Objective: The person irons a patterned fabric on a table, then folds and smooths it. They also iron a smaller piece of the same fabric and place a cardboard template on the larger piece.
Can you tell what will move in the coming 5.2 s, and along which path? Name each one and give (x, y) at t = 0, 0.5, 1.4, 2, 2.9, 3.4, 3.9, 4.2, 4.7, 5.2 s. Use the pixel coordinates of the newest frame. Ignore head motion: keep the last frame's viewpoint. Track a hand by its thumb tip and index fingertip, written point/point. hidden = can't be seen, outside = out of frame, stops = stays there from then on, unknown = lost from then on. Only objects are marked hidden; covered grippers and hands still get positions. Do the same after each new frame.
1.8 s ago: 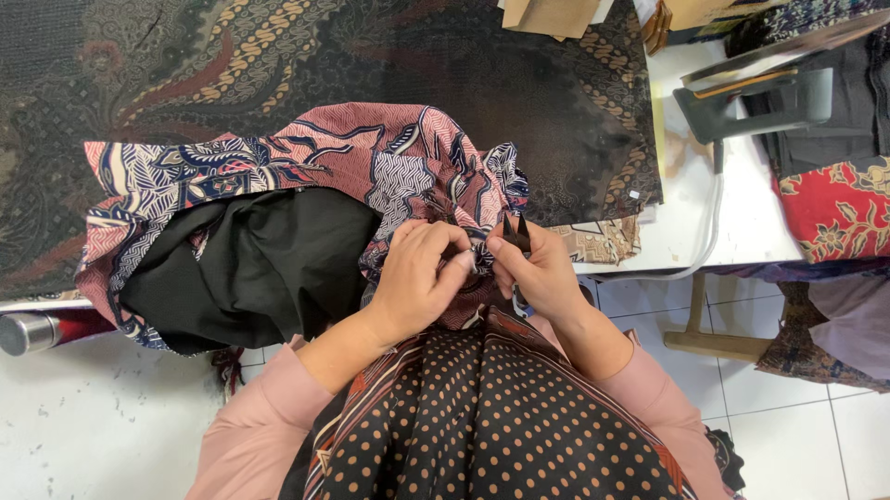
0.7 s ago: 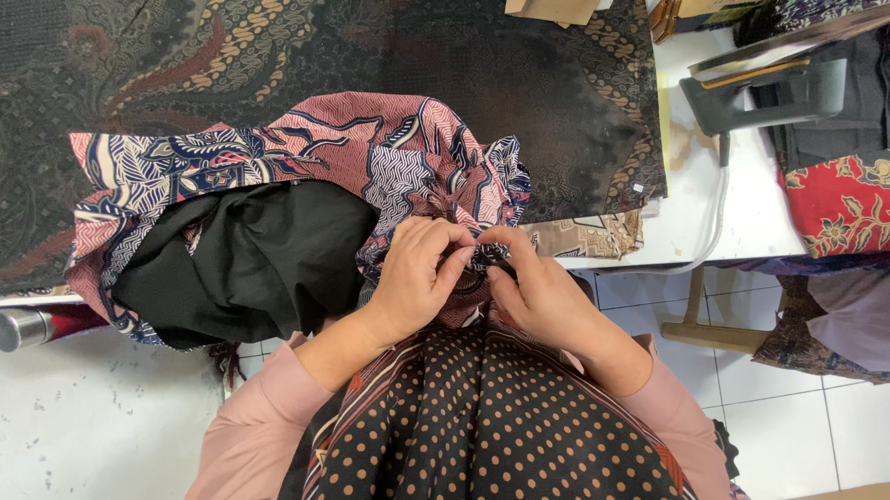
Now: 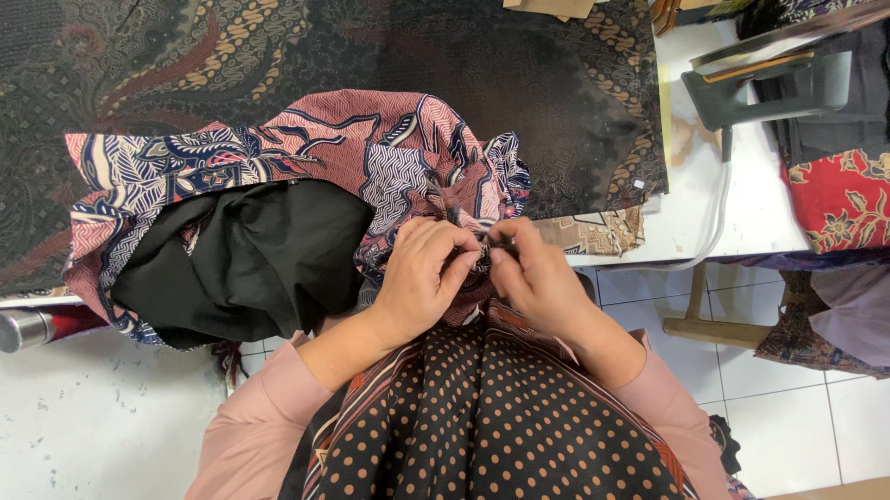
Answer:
small black thread snips: (505, 249) (516, 237) (502, 261) (501, 260) (500, 248) (520, 242) (530, 239) (505, 264) (503, 260) (501, 256)
right hand: (497, 254)/(496, 234) (498, 245)/(495, 243) (498, 270)/(492, 233) (492, 267)/(492, 233) (493, 251)/(495, 229) (500, 243)/(509, 240) (523, 245)/(515, 211) (496, 273)/(492, 237) (498, 271)/(492, 237) (497, 264)/(486, 241)

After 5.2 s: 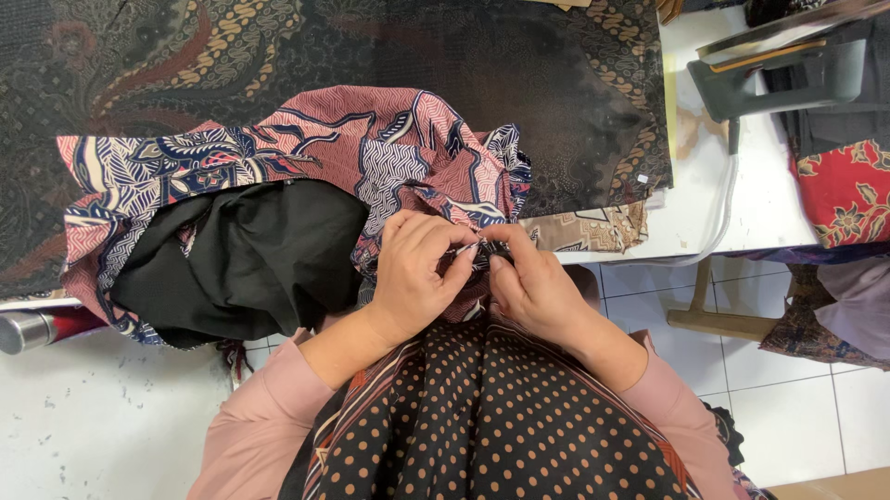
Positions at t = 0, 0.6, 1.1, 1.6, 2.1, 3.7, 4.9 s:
small black thread snips: (499, 253) (502, 247) (515, 238) (502, 260) stops

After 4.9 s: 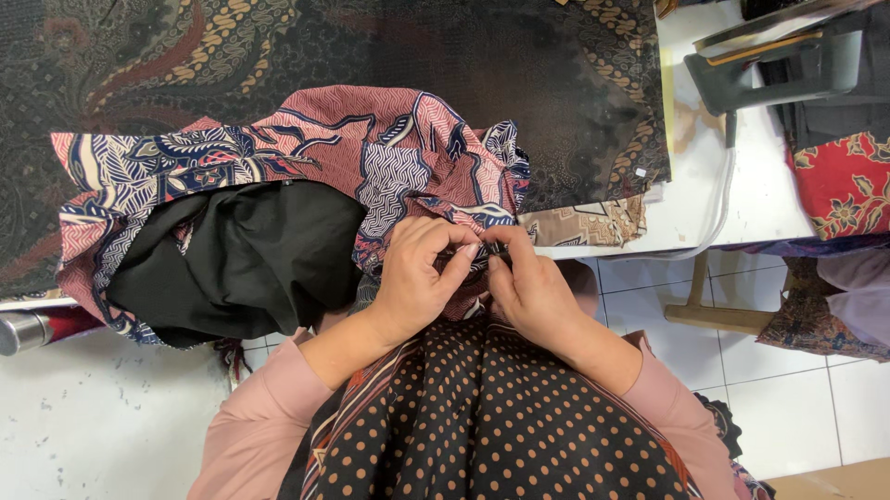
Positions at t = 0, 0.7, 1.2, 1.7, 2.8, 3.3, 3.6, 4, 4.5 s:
small black thread snips: (501, 254) (514, 235) (520, 237) (523, 234) (556, 249) (519, 259) (524, 256) (535, 252) (516, 266)
right hand: (493, 261)/(489, 236) (499, 242)/(495, 238) (497, 240)/(496, 240) (496, 234)/(499, 228) (559, 246)/(579, 231) (496, 264)/(503, 251) (499, 259)/(506, 245) (515, 254)/(525, 230) (507, 274)/(509, 238)

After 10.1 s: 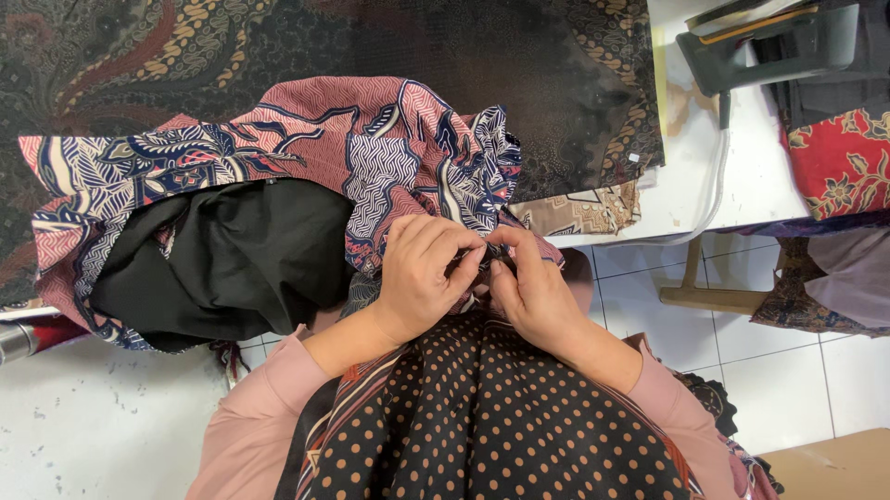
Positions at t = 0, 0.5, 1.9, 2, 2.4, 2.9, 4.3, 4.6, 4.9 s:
pink and navy batik garment with black lining: (323, 165) (322, 165) (324, 165) (323, 164) (319, 166) (306, 173) (315, 182) (324, 180) (325, 177)
small black thread snips: (503, 260) (503, 261) (505, 259) (504, 262) (517, 265) (519, 268) (539, 265) (530, 240) (532, 225)
left hand: (479, 250)/(474, 244) (478, 252)/(475, 244) (479, 251)/(478, 240) (479, 251)/(479, 240) (350, 240)/(371, 238) (372, 212)/(421, 211) (476, 228)/(478, 196) (483, 228)/(486, 210) (475, 229)/(477, 208)
right hand: (498, 264)/(495, 236) (497, 266)/(493, 237) (497, 267)/(497, 230) (490, 275)/(499, 232) (491, 264)/(500, 251) (506, 257)/(512, 255) (513, 266)/(519, 250) (504, 244)/(513, 216) (509, 230)/(506, 226)

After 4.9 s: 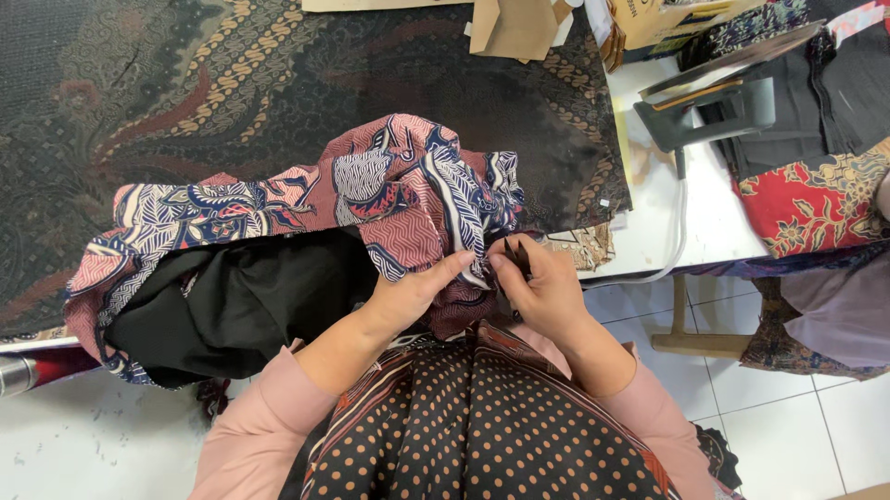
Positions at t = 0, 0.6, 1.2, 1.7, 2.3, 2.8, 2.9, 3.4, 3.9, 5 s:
small black thread snips: (516, 256) (503, 275) (505, 272) (505, 271) (506, 273) (511, 268) (527, 254) (536, 269) (502, 280) (540, 266)
right hand: (496, 260)/(494, 257) (496, 286)/(498, 250) (495, 282)/(497, 248) (497, 282)/(495, 252) (497, 285)/(497, 250) (500, 264)/(500, 241) (499, 263)/(498, 236) (510, 279)/(520, 266) (493, 285)/(490, 256) (509, 269)/(510, 246)

